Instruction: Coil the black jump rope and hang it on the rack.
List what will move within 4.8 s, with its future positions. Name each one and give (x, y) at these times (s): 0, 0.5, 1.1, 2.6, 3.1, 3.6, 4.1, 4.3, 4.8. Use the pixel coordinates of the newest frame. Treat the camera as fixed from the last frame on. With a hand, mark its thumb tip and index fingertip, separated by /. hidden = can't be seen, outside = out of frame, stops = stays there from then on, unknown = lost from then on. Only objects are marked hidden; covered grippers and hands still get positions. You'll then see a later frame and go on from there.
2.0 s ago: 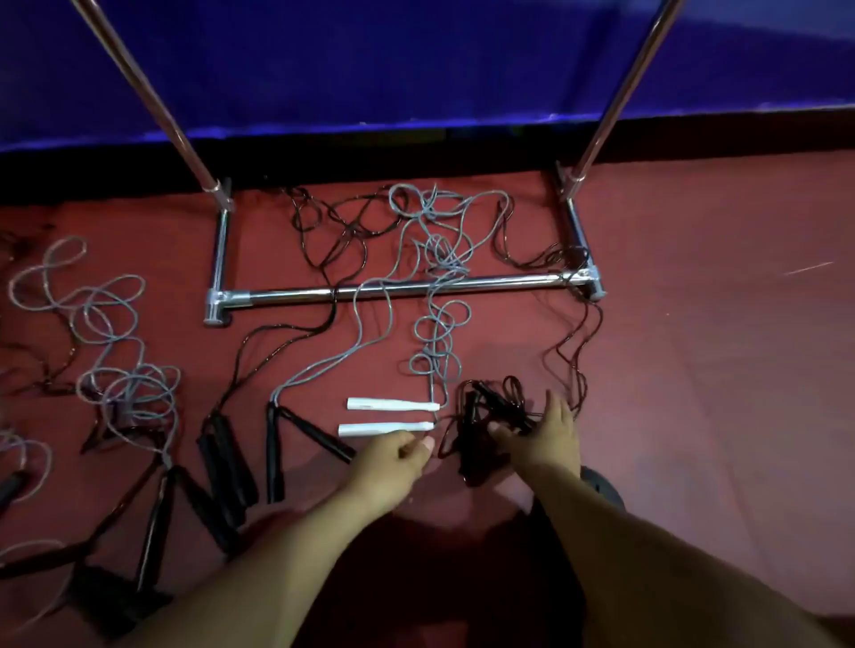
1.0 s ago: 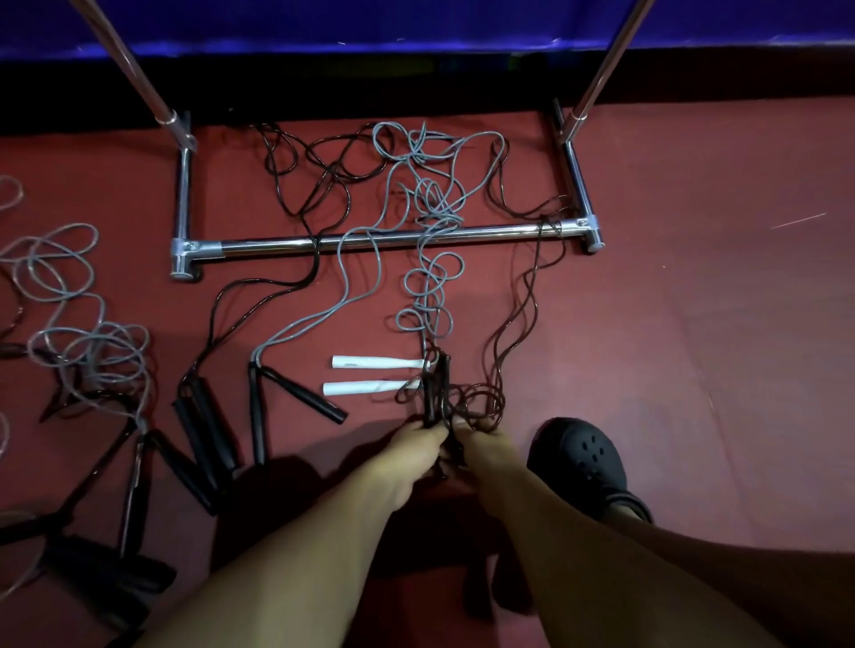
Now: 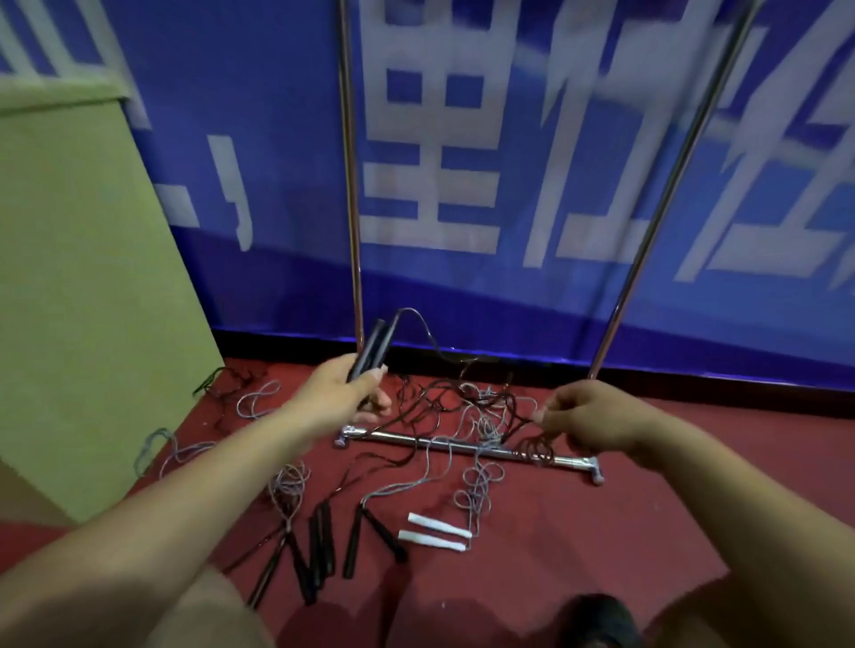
black jump rope: (374, 363) (404, 358) (414, 391) (385, 364) (253, 372) (386, 380) (430, 423) (426, 425) (429, 412)
left hand: (378, 373)/(384, 377) (407, 371)/(418, 377) (408, 347)/(436, 383) (392, 351)/(403, 350) (262, 353)/(266, 355) (399, 381)/(408, 376) (445, 436)/(434, 449) (445, 445)/(439, 448) (431, 428)/(429, 439)
right hand: (532, 415)/(547, 430) (507, 359)/(498, 358) (466, 374)/(462, 426) (443, 382)/(396, 410) (368, 430)/(390, 455) (467, 391)/(471, 410) (456, 391)/(449, 409) (451, 392)/(465, 426) (472, 375)/(457, 398)

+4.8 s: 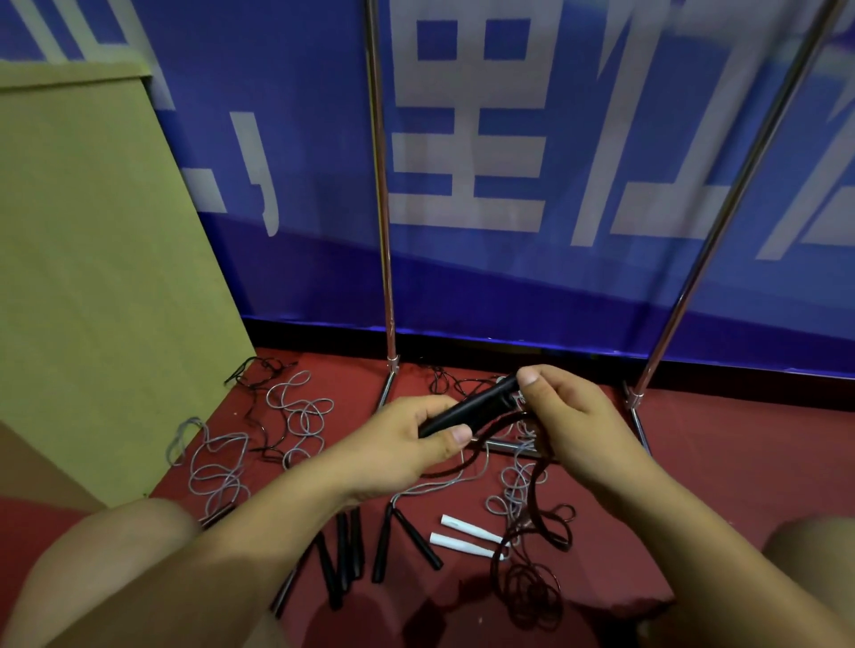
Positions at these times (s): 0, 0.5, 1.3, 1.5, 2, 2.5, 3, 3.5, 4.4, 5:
black jump rope: (468, 412) (467, 414) (466, 399) (445, 402) (428, 397) (441, 422) (437, 416) (453, 422) (467, 403) (395, 360)
left hand: (470, 430)/(468, 445) (472, 435)/(468, 437) (467, 422)/(467, 431) (447, 421)/(450, 422) (432, 409)/(441, 408) (444, 438)/(473, 418) (448, 454)/(470, 442) (456, 420)/(477, 463) (470, 449)/(478, 440) (407, 381)/(412, 376)
right hand: (521, 367)/(502, 395) (510, 380)/(490, 405) (541, 342)/(514, 364) (529, 393)/(518, 363) (554, 359)/(556, 395) (557, 367)/(544, 343) (555, 374)/(547, 344) (555, 374)/(553, 362) (522, 391)/(516, 390) (495, 427)/(491, 433)

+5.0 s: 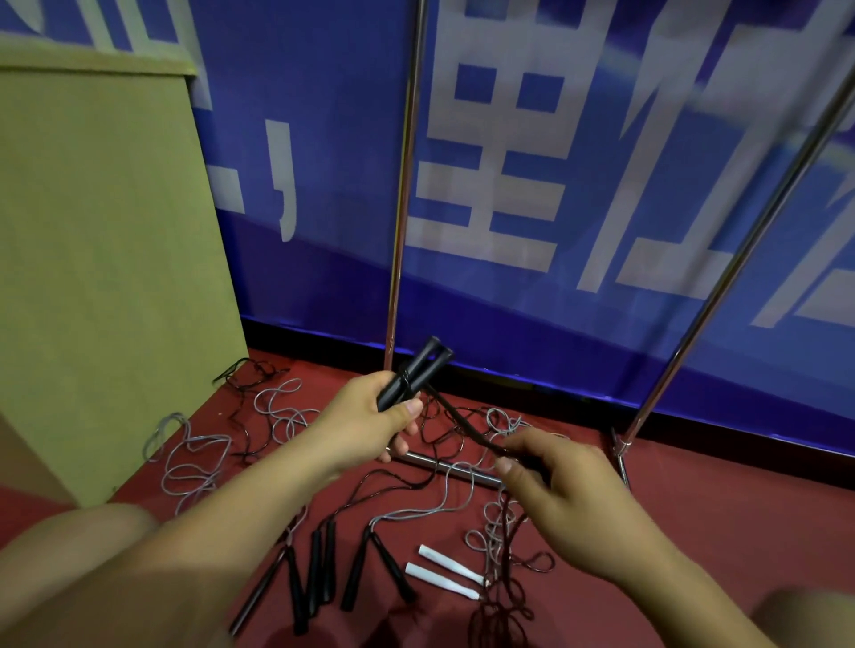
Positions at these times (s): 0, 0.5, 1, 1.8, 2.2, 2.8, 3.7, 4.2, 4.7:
black jump rope: (407, 382) (440, 425) (504, 518) (429, 390) (418, 386) (463, 492) (484, 421) (416, 374) (432, 402)
left hand: (415, 404)/(420, 400) (442, 449)/(438, 437) (484, 540)/(474, 520) (444, 414)/(444, 414) (429, 407)/(430, 413) (456, 524)/(454, 491) (490, 452)/(491, 438) (424, 393)/(423, 391) (433, 423)/(426, 403)
right hand: (502, 461)/(497, 467) (498, 467)/(494, 475) (513, 446)/(511, 437) (484, 464)/(470, 455) (499, 455)/(493, 465) (488, 474)/(480, 466) (498, 457)/(489, 446) (487, 463)/(487, 471) (478, 483)/(477, 478)

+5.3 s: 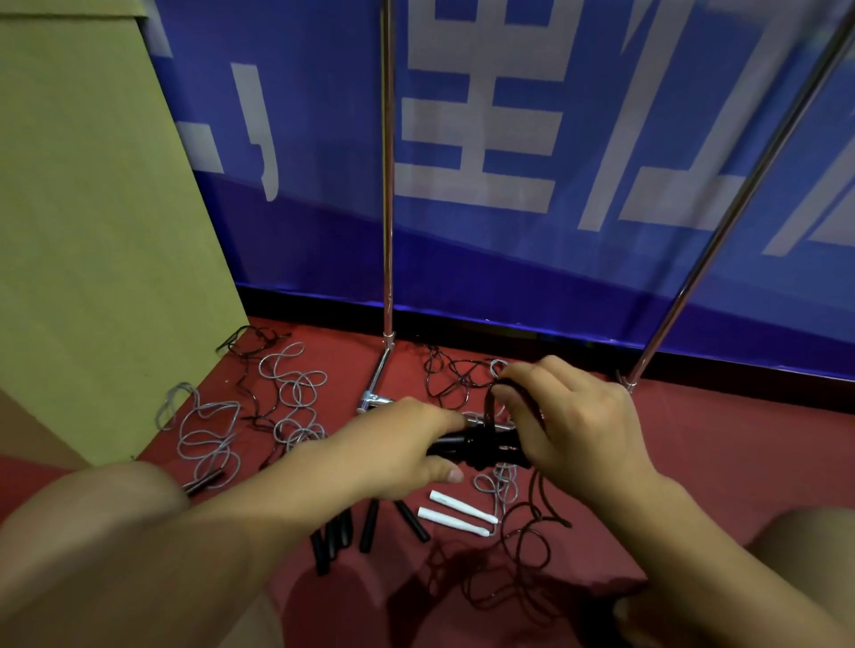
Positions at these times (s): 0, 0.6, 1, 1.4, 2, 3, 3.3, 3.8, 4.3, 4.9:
black jump rope: (478, 446) (490, 380) (436, 324) (424, 319) (407, 323) (511, 430) (470, 343) (433, 322) (440, 336) (466, 379)
left hand: (464, 476)/(468, 437) (494, 419)/(493, 401) (445, 353)/(446, 347) (431, 343)/(434, 341) (409, 343)/(407, 344) (493, 468)/(494, 456) (465, 381)/(477, 364) (437, 350)/(437, 358) (436, 357)/(438, 354) (456, 400)/(458, 400)
right hand: (505, 380)/(508, 376) (516, 387)/(515, 386) (484, 388)/(487, 410) (505, 384)/(527, 404) (522, 373)/(556, 412) (513, 358)/(520, 386) (496, 384)/(502, 407) (511, 377)/(518, 384) (508, 390)/(522, 401) (521, 381)/(516, 381)

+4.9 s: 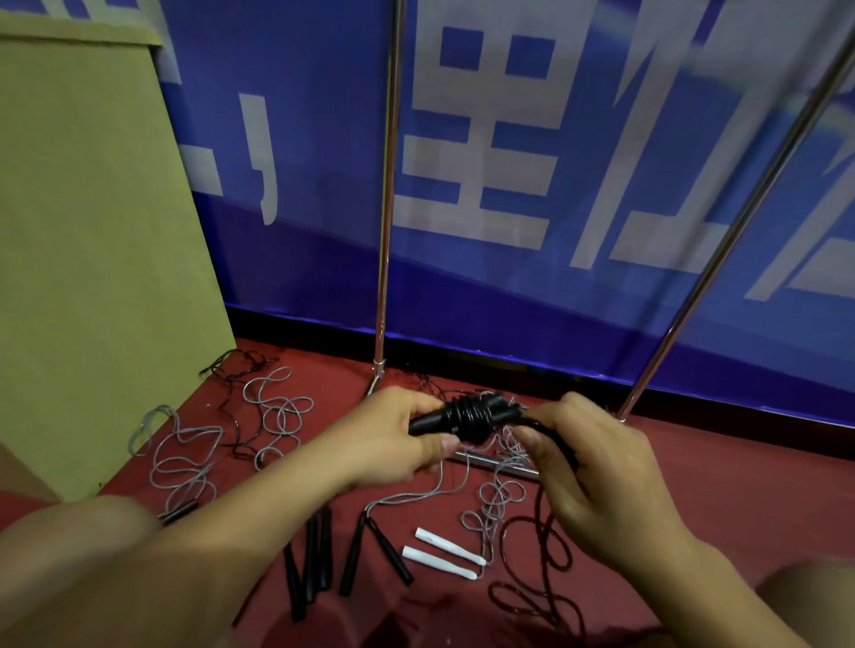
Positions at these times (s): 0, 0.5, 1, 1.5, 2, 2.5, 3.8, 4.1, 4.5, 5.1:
black jump rope: (465, 418) (512, 475) (508, 421) (454, 376) (440, 385) (482, 449) (469, 391) (460, 386) (448, 377) (473, 452)
left hand: (453, 439)/(455, 439) (488, 505)/(490, 496) (489, 461)/(498, 454) (442, 403)/(426, 402) (430, 407)/(415, 400) (460, 467)/(451, 455) (452, 414)/(438, 411) (440, 408)/(428, 404) (433, 401)/(421, 395) (447, 468)/(436, 454)
right hand: (523, 424)/(518, 424) (538, 398)/(537, 398) (487, 437)/(488, 455) (461, 444)/(470, 474) (486, 435)/(489, 459) (509, 407)/(505, 422) (463, 451)/(464, 475) (463, 465)/(468, 482) (480, 467)/(488, 483) (501, 449)/(501, 460)

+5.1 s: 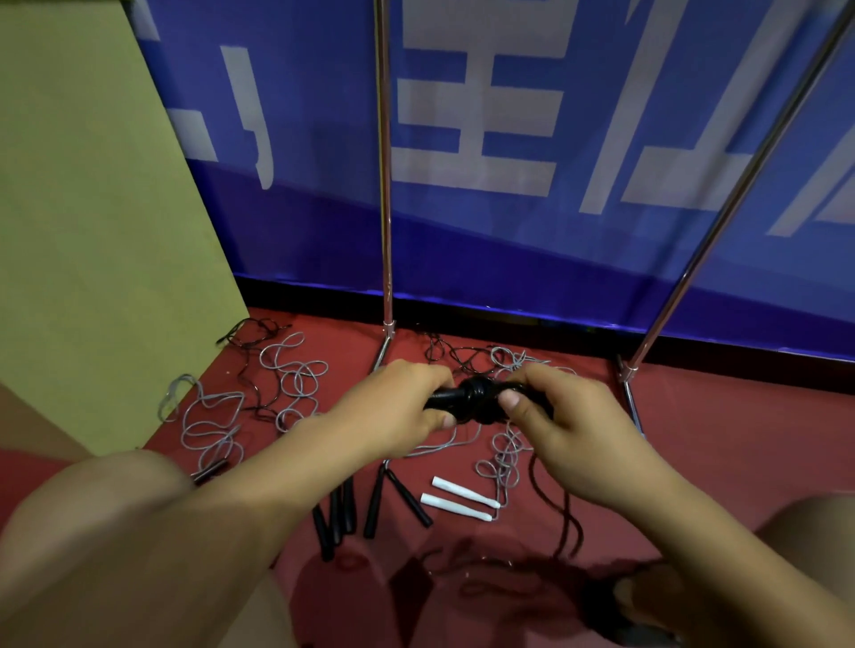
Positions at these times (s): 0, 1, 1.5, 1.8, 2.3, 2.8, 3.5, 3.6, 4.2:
black jump rope: (477, 399) (528, 416) (518, 365) (466, 315) (438, 309) (449, 324) (440, 317) (443, 318) (480, 401)
left hand: (453, 416)/(442, 404) (484, 434)/(494, 425) (488, 395)/(487, 391) (454, 345)/(445, 350) (429, 334)/(416, 341) (433, 347)/(416, 349) (428, 339)/(413, 336) (427, 339)/(412, 335) (458, 409)/(458, 401)
right hand: (504, 394)/(504, 404) (520, 361)/(526, 364) (520, 381)/(523, 388) (482, 407)/(465, 405) (475, 433)/(462, 426) (482, 407)/(465, 406) (516, 391)/(514, 395) (500, 409)/(513, 427) (496, 391)/(499, 410)

